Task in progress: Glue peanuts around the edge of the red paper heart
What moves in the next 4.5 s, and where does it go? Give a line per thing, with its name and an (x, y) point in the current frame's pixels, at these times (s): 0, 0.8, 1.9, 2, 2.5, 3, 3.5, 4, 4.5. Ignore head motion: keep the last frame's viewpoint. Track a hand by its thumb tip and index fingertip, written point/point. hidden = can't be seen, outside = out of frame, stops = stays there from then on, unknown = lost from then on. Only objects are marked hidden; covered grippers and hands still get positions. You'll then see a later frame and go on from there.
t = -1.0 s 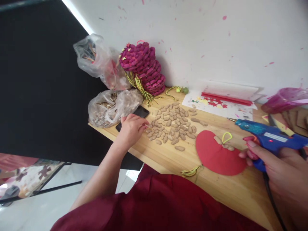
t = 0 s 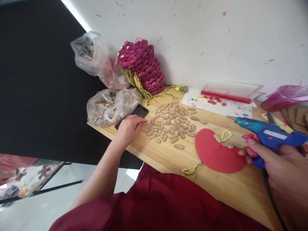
left hand: (144, 122)/(146, 124) (147, 125)/(149, 125) (209, 130)/(206, 132) (209, 129)/(206, 131) (207, 121)/(206, 123) (207, 129)/(214, 128) (210, 129)/(214, 133) stops
right hand: (242, 135)/(256, 149) (246, 136)/(248, 143) (247, 136)/(248, 139) (248, 136)/(248, 139) (247, 137)/(243, 140) (246, 136)/(243, 142) (246, 136)/(243, 142) stops

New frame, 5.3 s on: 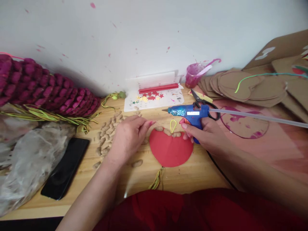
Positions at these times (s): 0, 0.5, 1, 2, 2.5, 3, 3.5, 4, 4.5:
blue hot glue gun: (192, 114) (192, 114) (192, 114) (192, 113) (191, 113) (191, 113) (192, 113) (203, 114) (201, 121)
peanut shell half: (159, 129) (159, 129) (159, 129) (161, 128) (161, 129) (161, 128) (160, 129) (156, 120) (152, 118)
left hand: (151, 122)/(151, 125) (154, 123)/(152, 129) (153, 123)/(152, 128) (159, 127)/(162, 127) (161, 129)/(163, 129) (160, 129)/(162, 130) (159, 128)/(161, 129) (156, 122)/(154, 118) (153, 121)/(151, 119)
right hand: (180, 123)/(183, 130) (180, 123)/(184, 130) (180, 123)/(184, 129) (180, 123)/(184, 128) (180, 123)/(184, 128) (180, 124)/(183, 128) (180, 123)/(184, 122) (188, 125)/(188, 128) (189, 132)/(192, 140)

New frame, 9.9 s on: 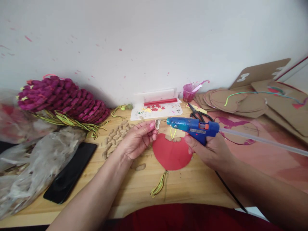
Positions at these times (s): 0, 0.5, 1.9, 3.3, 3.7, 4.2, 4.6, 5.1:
blue hot glue gun: (194, 127) (195, 127) (191, 133) (192, 132) (192, 131) (194, 120) (191, 121) (190, 122)
peanut shell half: (158, 124) (157, 123) (155, 121) (154, 121) (153, 120) (159, 133) (163, 134) (163, 133)
left hand: (158, 125)/(155, 126) (157, 125)/(155, 126) (155, 123)/(153, 123) (154, 122)/(152, 122) (153, 121)/(151, 122) (161, 132)/(161, 129) (160, 135)/(164, 134) (160, 134)/(164, 133)
right hand: (184, 136)/(187, 139) (184, 136)/(189, 142) (182, 142)/(176, 139) (182, 142)/(184, 146) (182, 141)/(180, 142) (184, 123)/(185, 131) (180, 125)/(183, 134) (180, 125)/(182, 135)

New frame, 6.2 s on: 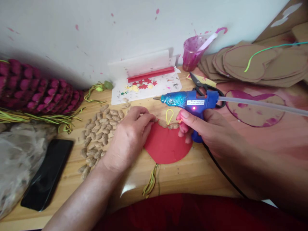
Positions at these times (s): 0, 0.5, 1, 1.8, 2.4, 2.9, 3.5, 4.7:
red paper heart with yellow tassel: (168, 144) (168, 144) (168, 144) (168, 144) (168, 144) (168, 144) (168, 144) (172, 152)
left hand: (151, 121)/(156, 119) (147, 121)/(152, 115) (151, 119)/(155, 119) (151, 120)/(156, 121) (148, 121)/(152, 117) (150, 119)/(154, 121) (150, 119)/(156, 122) (151, 131)/(152, 119)

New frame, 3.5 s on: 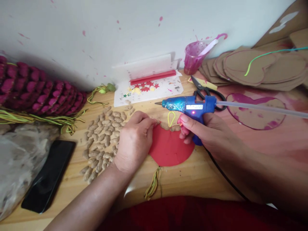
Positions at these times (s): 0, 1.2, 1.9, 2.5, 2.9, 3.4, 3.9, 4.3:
blue hot glue gun: (192, 108) (197, 106) (194, 109) (193, 110) (193, 110) (195, 109) (210, 99) (212, 96)
peanut shell half: (156, 123) (159, 127) (159, 125) (161, 126) stops
red paper heart with yellow tassel: (171, 147) (174, 154) (174, 154) (174, 155) (174, 155) (174, 155) (174, 155) (171, 145)
left hand: (153, 121)/(158, 124) (153, 133)/(154, 121) (155, 126)/(157, 122) (156, 126)/(163, 126) (156, 126)/(163, 126) (157, 124)/(162, 125) (145, 120)/(147, 120) (183, 166)/(207, 160)
right hand: (177, 115)/(182, 127) (183, 113)/(185, 120) (181, 116)/(183, 125) (180, 117)/(184, 128) (179, 117)/(180, 125) (179, 116)/(183, 126) (191, 106)/(191, 115) (193, 101)/(194, 114)

